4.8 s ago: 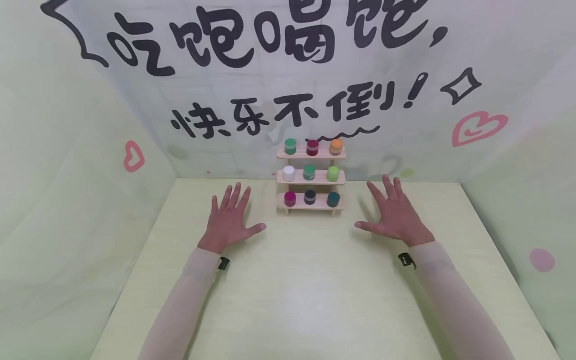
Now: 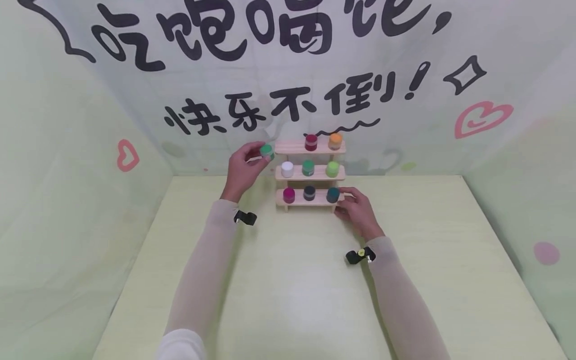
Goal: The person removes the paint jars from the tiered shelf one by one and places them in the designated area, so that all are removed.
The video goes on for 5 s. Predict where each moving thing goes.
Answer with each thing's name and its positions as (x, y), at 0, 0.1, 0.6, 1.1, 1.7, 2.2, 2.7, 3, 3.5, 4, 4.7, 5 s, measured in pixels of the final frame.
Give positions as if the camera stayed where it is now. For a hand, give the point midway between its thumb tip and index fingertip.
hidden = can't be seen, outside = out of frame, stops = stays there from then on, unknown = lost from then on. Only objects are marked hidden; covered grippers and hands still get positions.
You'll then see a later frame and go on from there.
green paint jar: (267, 152) (263, 155) (256, 175) (250, 188) (248, 193) (244, 195) stops
left hand: (268, 150) (264, 154) (256, 173) (250, 187) (247, 193) (243, 195) (241, 192) (236, 185) (249, 162) (268, 147) (298, 141) (307, 140)

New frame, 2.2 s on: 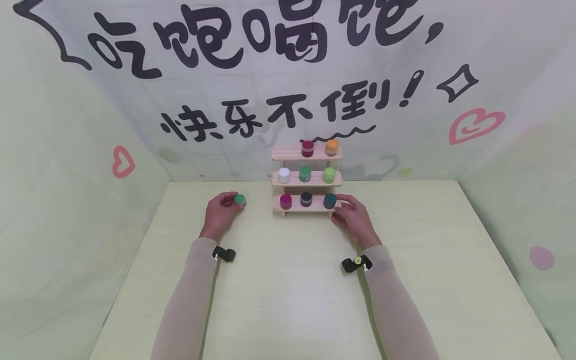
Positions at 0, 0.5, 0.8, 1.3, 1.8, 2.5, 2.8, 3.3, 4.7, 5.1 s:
dark red paint jar: (308, 148) (308, 148) (308, 148) (308, 148) (308, 148) (308, 148) (308, 148) (308, 148) (278, 155) (271, 161)
left hand: (240, 200) (237, 198) (232, 190) (246, 167) (265, 152) (295, 147) (303, 146) (312, 147) (281, 155) (273, 159)

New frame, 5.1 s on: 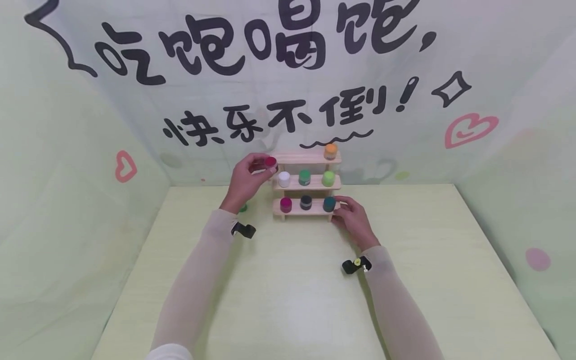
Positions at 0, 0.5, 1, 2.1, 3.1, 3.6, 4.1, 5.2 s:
dark red paint jar: (271, 164) (263, 173) (255, 182) (224, 199) (224, 206) stops
left hand: (273, 163) (266, 171) (255, 180) (224, 198) (221, 205) (221, 201) (225, 189) (264, 164)

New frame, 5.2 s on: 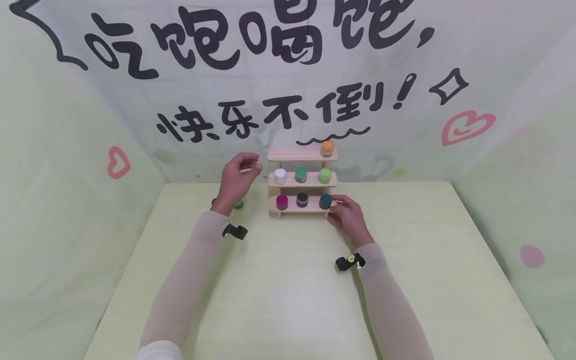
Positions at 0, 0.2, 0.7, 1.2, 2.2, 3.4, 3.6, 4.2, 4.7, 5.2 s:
orange paint jar: (327, 148) (327, 148) (327, 148) (327, 148) (328, 148) (308, 154) (303, 157) (287, 161) (272, 169) (247, 177)
left hand: (260, 161) (270, 157) (289, 149) (311, 148) (330, 146) (311, 154) (306, 156) (291, 160) (275, 167) (250, 174)

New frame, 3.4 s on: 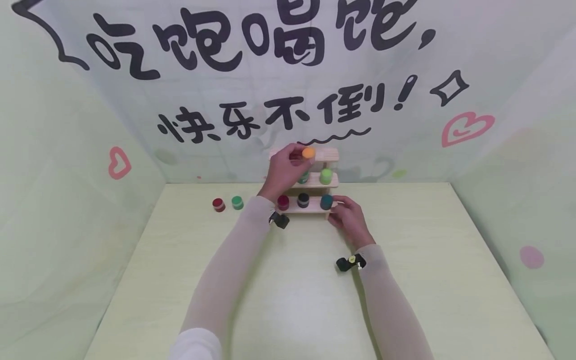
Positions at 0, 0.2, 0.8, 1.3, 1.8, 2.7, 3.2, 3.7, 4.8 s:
orange paint jar: (309, 155) (304, 158) (288, 162) (273, 170) (248, 178) (215, 194) (200, 198) (200, 203) (200, 205)
left hand: (313, 155) (307, 156) (292, 161) (276, 168) (251, 175) (215, 191) (200, 196) (200, 201) (196, 200)

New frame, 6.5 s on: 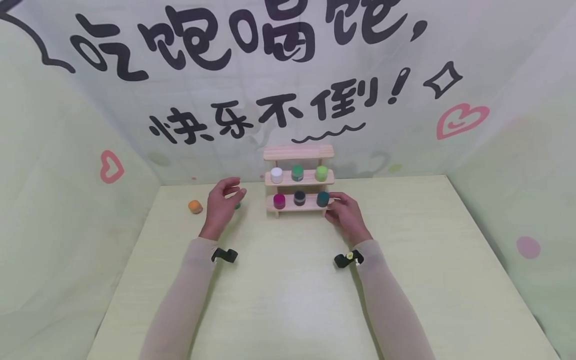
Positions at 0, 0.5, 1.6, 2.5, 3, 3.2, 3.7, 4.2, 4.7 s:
white paint jar: (276, 175) (276, 175) (276, 175) (259, 186) (247, 197) (243, 201) (234, 208) (230, 214) (231, 219)
left hand: (242, 185) (262, 178) (277, 173) (261, 185) (249, 196) (246, 200) (235, 207) (231, 214) (231, 219)

